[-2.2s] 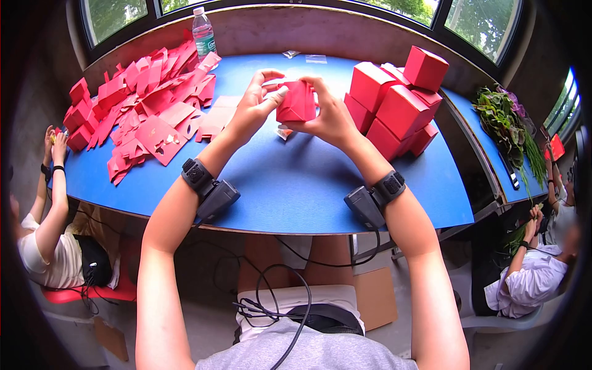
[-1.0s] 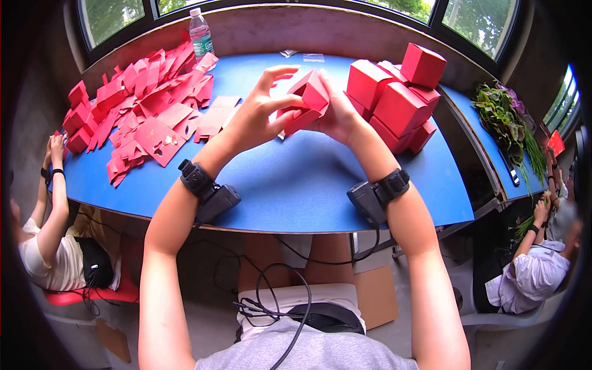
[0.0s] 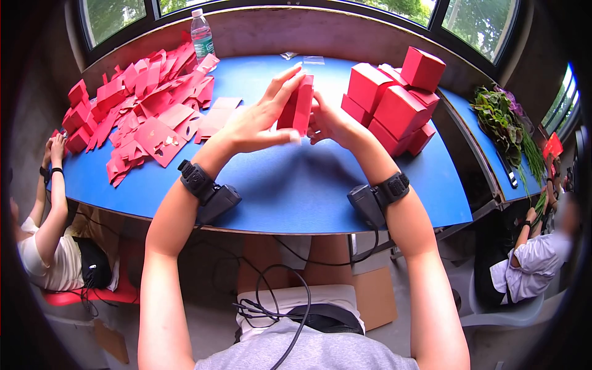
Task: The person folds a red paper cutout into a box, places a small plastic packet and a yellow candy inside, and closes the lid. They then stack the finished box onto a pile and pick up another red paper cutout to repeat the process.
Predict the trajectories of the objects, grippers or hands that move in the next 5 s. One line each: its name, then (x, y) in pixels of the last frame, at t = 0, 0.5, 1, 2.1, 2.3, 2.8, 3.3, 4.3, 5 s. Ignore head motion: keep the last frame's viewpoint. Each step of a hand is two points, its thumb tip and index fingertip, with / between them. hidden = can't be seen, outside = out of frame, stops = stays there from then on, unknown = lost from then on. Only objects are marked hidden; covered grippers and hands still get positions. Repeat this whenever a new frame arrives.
red paper box: (296, 107) (295, 110) (306, 136) (306, 136) (305, 136) (301, 134) (281, 136) (311, 126) (307, 122)
yellow wrapped candy: hidden hidden (310, 101) (310, 101) (310, 101) (289, 75) (292, 107) (312, 118) (311, 125)
small white and red packet: (281, 132) (281, 132) (281, 132) (281, 132) (281, 132) (281, 132) (278, 128) (272, 121) (288, 119)
left hand: (302, 145)/(302, 73) (304, 141)/(297, 83) (318, 148)/(309, 119) (301, 94)/(311, 74) (294, 109)/(322, 97) (288, 65)/(286, 53) (285, 102)/(279, 99) (271, 128)/(277, 118) (313, 144)/(309, 129)
right hand: (314, 87)/(297, 120) (310, 87)/(304, 121) (324, 69)/(324, 65) (305, 150)/(304, 114) (307, 149)/(303, 113) (296, 147)/(301, 111) (271, 137)/(285, 112) (303, 135)/(318, 105) (297, 143)/(314, 105)

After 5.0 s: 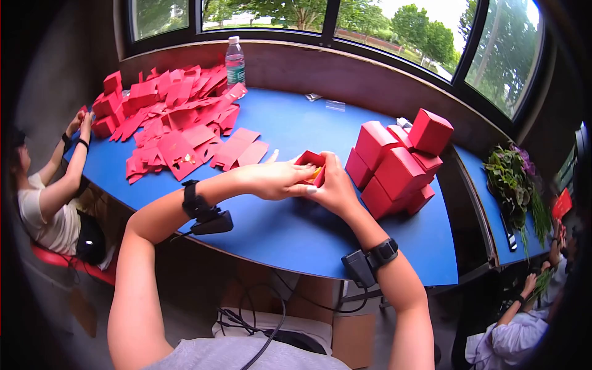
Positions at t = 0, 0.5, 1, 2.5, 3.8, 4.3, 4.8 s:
red paper box: (311, 170) (313, 170) (317, 171) (304, 179) (307, 180) (308, 187) (315, 133)
yellow wrapped candy: (316, 172) (315, 174) (317, 175) (303, 166) (305, 174) hidden hidden
small white and red packet: (298, 162) (311, 162) (313, 161) hidden hidden hidden hidden
small clear plastic packet: (313, 97) (318, 96) (312, 92) (296, 166) hidden hidden hidden
left hand: (311, 192)/(312, 176) (317, 102)/(321, 91) (310, 93)/(314, 88) (302, 151)/(305, 149) (309, 153)/(312, 141) (305, 186)/(313, 181) (308, 139)/(325, 114)
right hand: (298, 188)/(321, 155) (306, 183)/(327, 153) (309, 183)/(327, 152) (306, 192)/(310, 145) (323, 174)/(322, 138) (313, 206)/(311, 167) (313, 195)/(318, 161)

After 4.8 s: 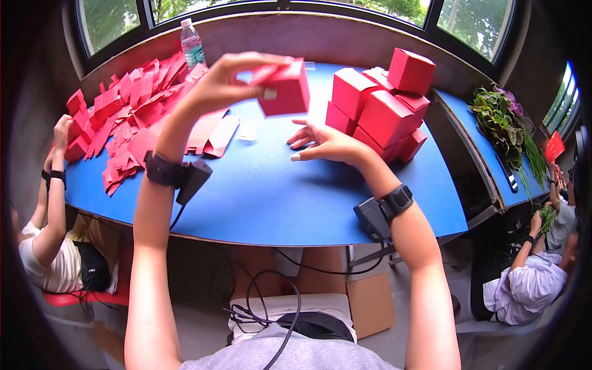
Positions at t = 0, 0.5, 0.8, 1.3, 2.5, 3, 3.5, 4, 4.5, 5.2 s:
red paper box: (282, 88) (389, 76) stops
red paper box: hidden hidden hidden (196, 134) (282, 136) (298, 108) (299, 107) (287, 116) (279, 120) (284, 129)
flat red cutout with gold print: (146, 151) (146, 151) (146, 151) (146, 151) (146, 151) (201, 159) (178, 137) stops
left hand: (275, 96)/(290, 65) (385, 62)/(385, 35) (237, 91)/(232, 85) (210, 120)/(192, 114) (280, 96)/(295, 115) (228, 157)/(236, 113) (282, 124)/(271, 98) (275, 110)/(275, 103) (271, 111)/(279, 104) (277, 121)/(285, 105)
right hand: (295, 158)/(294, 122) (294, 158)/(288, 134) (292, 157)/(286, 138) (292, 157)/(286, 143) (296, 144)/(290, 102) (290, 134)/(305, 97) (288, 132)/(311, 98) (278, 148)/(301, 99) (280, 145)/(284, 98) (283, 138)/(293, 103)

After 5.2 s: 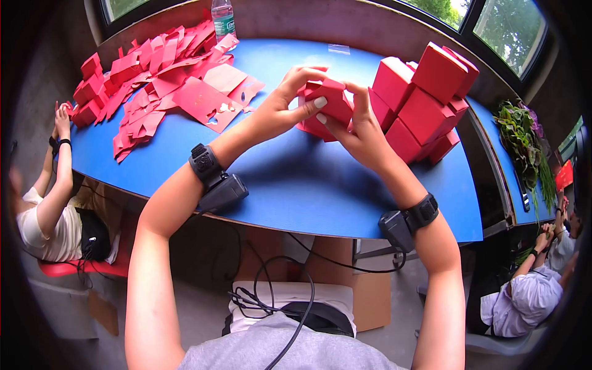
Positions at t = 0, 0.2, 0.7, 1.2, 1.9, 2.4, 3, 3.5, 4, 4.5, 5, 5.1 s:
red paper box: (326, 109) (328, 109) (329, 103) (323, 105) (315, 115) (319, 122) stops
left hand: (320, 99)/(330, 83) (319, 101)/(323, 86) (321, 96)/(317, 96) (310, 83)/(318, 93) (311, 97)/(310, 111) (317, 106)/(309, 110) (310, 115)/(299, 111) (314, 119)/(312, 108) (312, 117)/(311, 101) (311, 119)/(302, 114) (312, 120)/(307, 104) (311, 111)/(304, 85)
right hand: (323, 119)/(339, 83) (325, 116)/(348, 91) (325, 115)/(350, 84) (328, 108)/(322, 87) (323, 123)/(323, 79) (314, 133)/(318, 92) (311, 136)/(317, 95) (311, 137)/(313, 96) (311, 138)/(315, 99) (310, 140)/(315, 99) (308, 142)/(318, 99) (308, 151)/(317, 99)

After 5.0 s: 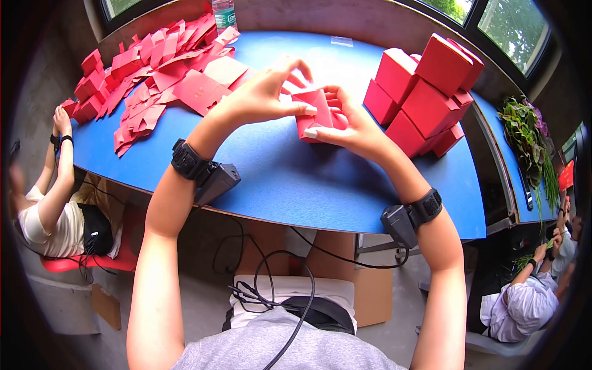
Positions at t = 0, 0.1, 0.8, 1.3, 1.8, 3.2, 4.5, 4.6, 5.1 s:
red paper box: (314, 114) (316, 113) (340, 109) (340, 115) (322, 117) (320, 114) (323, 115) (322, 114) (316, 110)
small plastic packet with pale contents: hidden hidden hidden hidden hidden (281, 98) (317, 104) (315, 105) (308, 117)
left hand: (313, 111)/(308, 95) (312, 102)/(304, 76) (318, 114)/(340, 105) (320, 125)/(342, 97) (313, 144)/(344, 75) (287, 110)/(290, 94) (313, 100)/(323, 82) (312, 102)/(320, 91) (305, 95)/(302, 77)
right hand: (309, 134)/(319, 90) (308, 143)/(318, 90) (364, 78)/(330, 80) (350, 89)/(325, 86) (345, 87)/(319, 118) (316, 129)/(328, 90) (316, 135)/(330, 83) (314, 135)/(329, 82) (313, 134)/(325, 85)

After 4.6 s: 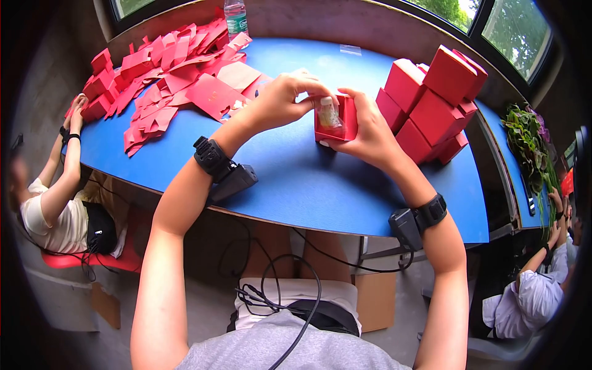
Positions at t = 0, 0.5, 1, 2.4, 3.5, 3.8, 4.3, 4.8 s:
red paper box: (335, 121) (328, 117) (332, 116) (337, 111) (337, 113) (331, 109) (337, 113) (332, 99)
small plastic packet with pale contents: (328, 112) (321, 124) (327, 122) hidden hidden hidden hidden hidden
left hand: (325, 109)/(334, 99) (318, 103)/(315, 85) (327, 94)/(322, 79) (328, 116)/(336, 100) (328, 122)/(320, 84) (333, 121)/(318, 61) (331, 119)/(335, 82) (321, 103)/(329, 72)
right hand: (327, 141)/(342, 91) (325, 140)/(338, 93) (342, 136)/(338, 83) (358, 94)/(352, 83) (362, 99)/(355, 106) (342, 105)/(344, 89) (357, 102)/(381, 71) (355, 104)/(369, 89)

